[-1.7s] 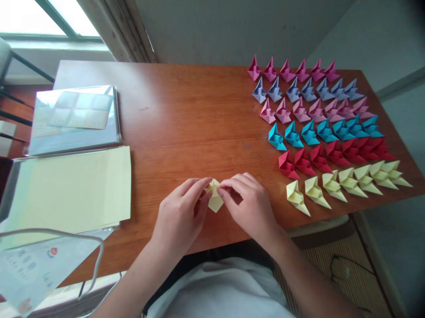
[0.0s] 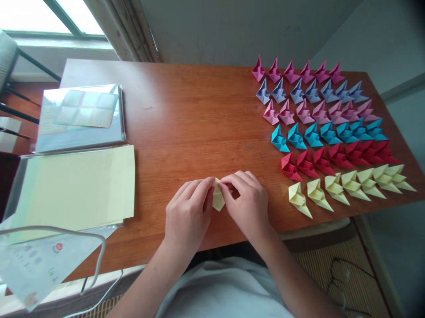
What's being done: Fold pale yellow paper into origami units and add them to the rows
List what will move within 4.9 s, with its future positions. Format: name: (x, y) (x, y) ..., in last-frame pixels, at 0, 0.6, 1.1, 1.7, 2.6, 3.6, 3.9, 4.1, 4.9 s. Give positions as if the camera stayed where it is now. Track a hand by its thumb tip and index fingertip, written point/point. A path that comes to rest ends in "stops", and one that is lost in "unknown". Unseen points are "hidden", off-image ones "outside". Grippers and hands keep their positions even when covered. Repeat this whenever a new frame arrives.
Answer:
left hand: (211, 188)/(216, 183) (210, 186)/(215, 180) (209, 190)/(218, 179) (209, 190)/(218, 178) (209, 189)/(216, 182) (201, 190)/(198, 194) (201, 191)/(195, 194) (205, 192)/(208, 192) (211, 190)/(212, 191)
right hand: (222, 183)/(222, 190) (219, 181)/(220, 186) (224, 187)/(219, 186) (241, 205)/(230, 190) (227, 205)/(217, 191) (227, 205)/(216, 192) (228, 205)/(216, 191) (227, 204)/(216, 191) (234, 203)/(226, 189)

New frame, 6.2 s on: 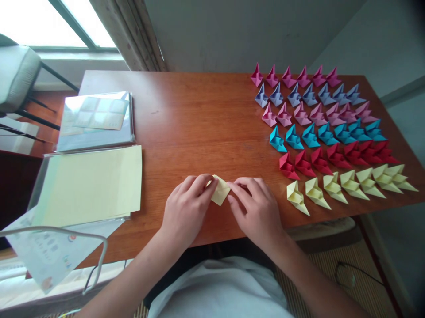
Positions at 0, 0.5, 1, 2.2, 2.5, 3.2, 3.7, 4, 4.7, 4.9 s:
left hand: (208, 191)/(217, 182) (211, 188)/(219, 176) (212, 190)/(218, 180) (233, 202)/(229, 199) (230, 197)/(227, 196) (208, 200)/(218, 196) (213, 198)/(216, 196) (210, 189)/(212, 189) (210, 188)/(213, 186) (210, 188)/(213, 185)
right hand: (232, 196)/(227, 183) (226, 188)/(226, 189) (227, 191)/(229, 197) (228, 201)/(227, 205) (228, 196)/(228, 199) (233, 198)/(221, 197) (231, 195)/(224, 196) (228, 188)/(225, 189) (226, 186)/(227, 190) (225, 185)/(227, 190)

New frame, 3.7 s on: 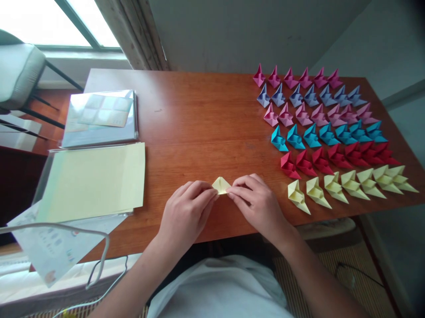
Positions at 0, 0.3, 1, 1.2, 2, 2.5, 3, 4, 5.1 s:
left hand: (215, 196)/(218, 194) (212, 186)/(214, 187) (212, 185)/(215, 184) (212, 185)/(215, 183) (213, 185)/(215, 184) (216, 204)/(226, 188) (241, 227)/(230, 193) (225, 215)/(230, 195) (239, 221)/(235, 197)
right hand: (232, 193)/(225, 194) (229, 186)/(227, 187) (228, 184)/(229, 188) (227, 183)/(229, 188) (221, 179)/(231, 187) (221, 179)/(231, 185) (222, 178)/(231, 185) (222, 179)/(231, 186) (233, 185)/(230, 186)

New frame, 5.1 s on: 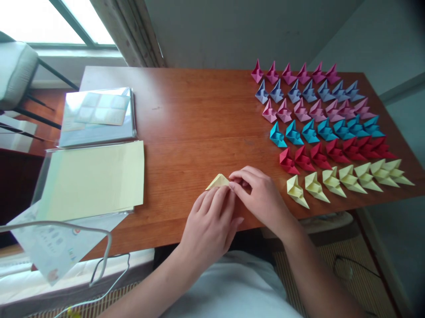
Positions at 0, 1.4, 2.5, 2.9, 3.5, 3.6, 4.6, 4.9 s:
small folded pale yellow paper: (219, 182) (234, 185) (228, 184) (232, 181) (231, 188) (231, 188) (231, 182) (227, 176)
left hand: (239, 217)/(235, 193) (231, 193)/(221, 197) (218, 188)/(219, 191) (230, 184)/(225, 186) (227, 178)/(225, 181) (227, 178)/(223, 181) (237, 182)/(231, 192) (237, 181)/(230, 183)
right hand: (232, 181)/(230, 183) (232, 180)/(233, 185) (234, 184)/(231, 188) (241, 180)/(240, 182) (237, 184)/(238, 191) (237, 184)/(238, 191) (236, 176)/(234, 182) (233, 172)/(233, 176)

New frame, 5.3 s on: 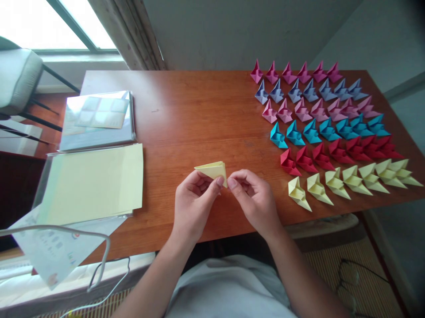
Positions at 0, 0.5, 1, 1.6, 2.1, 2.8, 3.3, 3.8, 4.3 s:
small folded pale yellow paper: (214, 172) (216, 173) (219, 171) (221, 174) (217, 177) (214, 179) (225, 182) (228, 182) (221, 187)
left hand: (228, 181)/(221, 179) (218, 178)/(220, 186) (225, 179)/(227, 181) (225, 182)/(229, 179) (223, 181)/(225, 172) (219, 183)/(221, 170) (220, 188)/(227, 171) (223, 189)/(232, 172) (222, 189)/(224, 174)
right hand: (229, 181)/(227, 186) (229, 183)/(229, 190) (229, 184)/(223, 169) (231, 183)/(226, 172) (228, 187)/(223, 179) (226, 192)/(223, 171) (237, 190)/(226, 171) (236, 184)/(228, 178) (232, 193)/(222, 182)

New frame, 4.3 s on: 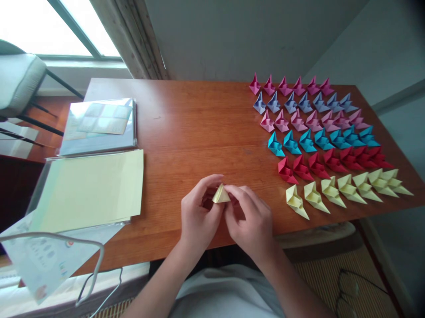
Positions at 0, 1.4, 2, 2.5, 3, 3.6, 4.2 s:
small folded pale yellow paper: (221, 194) (227, 188) (227, 186) (232, 185) (229, 185) (227, 187) (220, 190)
left hand: (222, 196)/(224, 181) (233, 196)/(227, 183) (231, 192)/(232, 194) (233, 194)/(230, 197) (232, 192)/(228, 197) (238, 196)/(228, 203) (229, 196)/(222, 206)
right hand: (233, 201)/(223, 189) (240, 194)/(229, 182) (232, 187)/(229, 185) (230, 189)/(226, 191) (234, 180)/(230, 186) (227, 183)/(227, 191) (224, 189)/(221, 190)

